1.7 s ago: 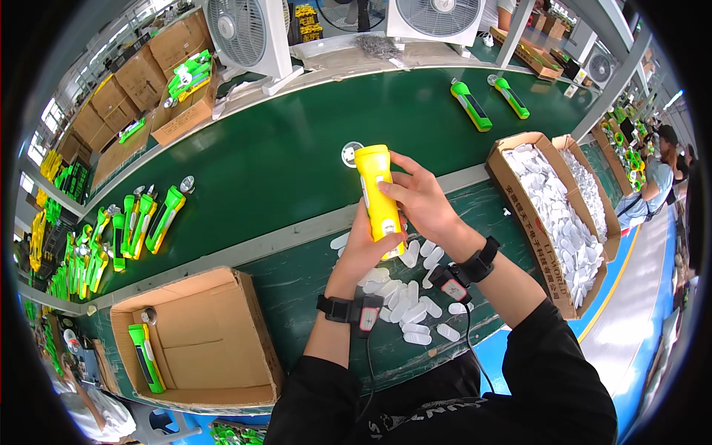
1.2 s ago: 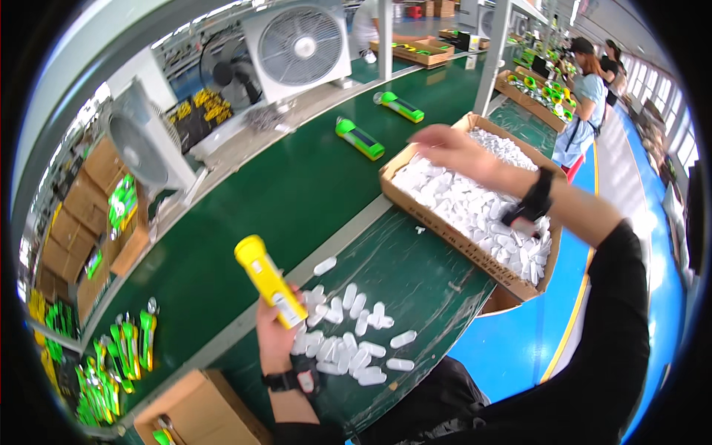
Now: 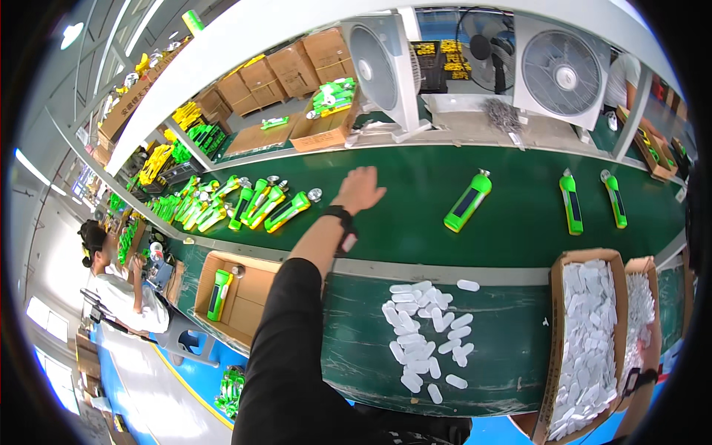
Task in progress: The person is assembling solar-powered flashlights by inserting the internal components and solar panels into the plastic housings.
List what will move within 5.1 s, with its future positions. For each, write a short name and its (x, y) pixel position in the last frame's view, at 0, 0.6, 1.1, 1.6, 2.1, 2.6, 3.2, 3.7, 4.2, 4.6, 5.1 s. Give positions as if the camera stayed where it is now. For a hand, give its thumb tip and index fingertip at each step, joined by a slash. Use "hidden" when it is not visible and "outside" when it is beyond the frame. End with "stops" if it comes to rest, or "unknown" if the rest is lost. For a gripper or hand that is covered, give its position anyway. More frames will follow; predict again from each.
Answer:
green and yellow flashlight: (287, 210) (298, 207) (290, 201) (355, 365) (405, 343) (423, 332) (419, 335) (393, 340) (376, 354) (382, 355) (390, 347)
handful of small white plastic switches: hidden (658, 353) (580, 338) (530, 315) (523, 328) stops
white oval plastic cover: hidden hidden hidden hidden hidden hidden hidden (448, 345) (448, 345) (446, 346) (399, 341)
left hand: (381, 191)/(370, 175) (297, 222)/(297, 203) (301, 186)/(304, 188) (367, 334)/(401, 337) (410, 327)/(421, 321) (417, 328)/(431, 314) (414, 331)/(428, 316) (384, 328)/(408, 319) (390, 359)/(390, 338) (398, 361)/(396, 339) (419, 353)/(404, 324)
right hand: (644, 343)/(651, 326) (655, 356)/(664, 339) (592, 327)/(590, 316) (529, 313)/(536, 304) (437, 383)/(456, 347) (445, 365)/(450, 339) (452, 367)/(455, 346) (413, 377)/(417, 354) (461, 361)/(464, 348) (454, 350)/(447, 341) (408, 347)/(412, 341)

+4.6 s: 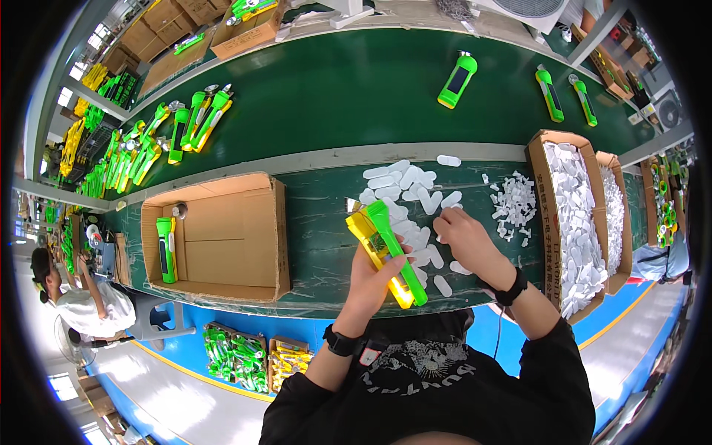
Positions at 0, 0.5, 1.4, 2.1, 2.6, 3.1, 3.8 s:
green and yellow flashlight: (386, 254) (399, 240) (393, 236) (390, 231) (386, 234) (426, 280) (414, 270)
white oval plastic cover: (442, 231) (406, 231) (386, 245) (382, 239) (376, 236) (415, 287) (422, 260)
left hand: (401, 257)/(390, 233) (424, 243)/(397, 212) (414, 237)/(398, 214) (367, 218)/(392, 207) (392, 225)/(390, 208) (433, 293)/(445, 263) (418, 280)/(420, 244)
right hand: (449, 235)/(441, 225) (417, 236)/(418, 228) (405, 256)/(405, 245) (408, 266)/(416, 233) (407, 275)/(410, 243) (443, 254)/(422, 239) (491, 216)/(499, 212)

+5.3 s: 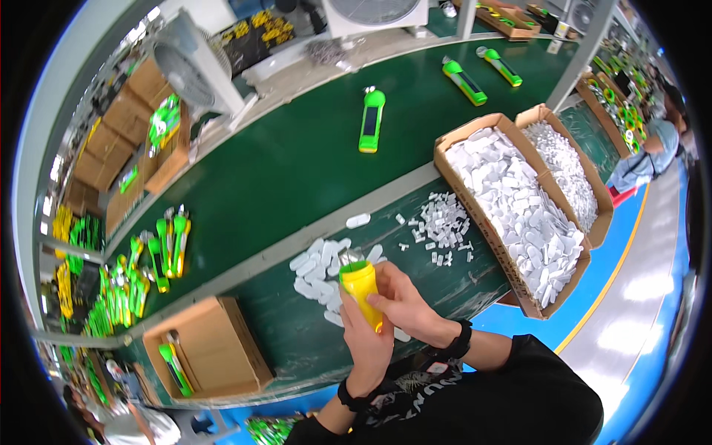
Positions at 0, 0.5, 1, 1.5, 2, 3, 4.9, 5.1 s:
green and yellow flashlight: (363, 295) (361, 300) (330, 305) (308, 165) (315, 148) (325, 155) stops
green and yellow flashlight: (176, 368) (176, 368) (176, 368) (166, 355) (193, 350) (302, 318) (296, 326) (297, 325)
left hand: (383, 312)/(348, 286) (369, 311)/(333, 285) (347, 301)/(326, 284) (175, 349)/(168, 332) (154, 345)/(148, 330) (290, 316)/(311, 292) (298, 322)/(299, 303) (298, 324)/(299, 304)
right hand: (367, 296)/(360, 270) (353, 298)/(342, 280) (366, 321)/(347, 289) (324, 195)/(314, 173) (313, 176)/(312, 166) (331, 351)/(317, 309) (374, 222)/(361, 211) (365, 223)/(351, 209)

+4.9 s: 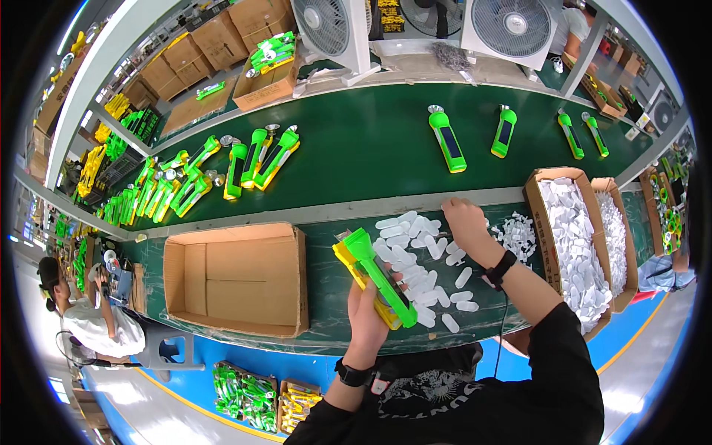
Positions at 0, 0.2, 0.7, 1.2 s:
green and yellow flashlight: (376, 279) (374, 279) (390, 267) (387, 267)
white oval plastic cover: (447, 206) (446, 206) (418, 249) (416, 261)
left hand: (371, 278)/(376, 262) (369, 280)/(374, 263) (426, 288)/(396, 258) (427, 283)/(383, 251)
right hand: (455, 218)/(448, 204) (451, 215)/(445, 198) (420, 258)/(414, 238) (419, 261)/(423, 254)

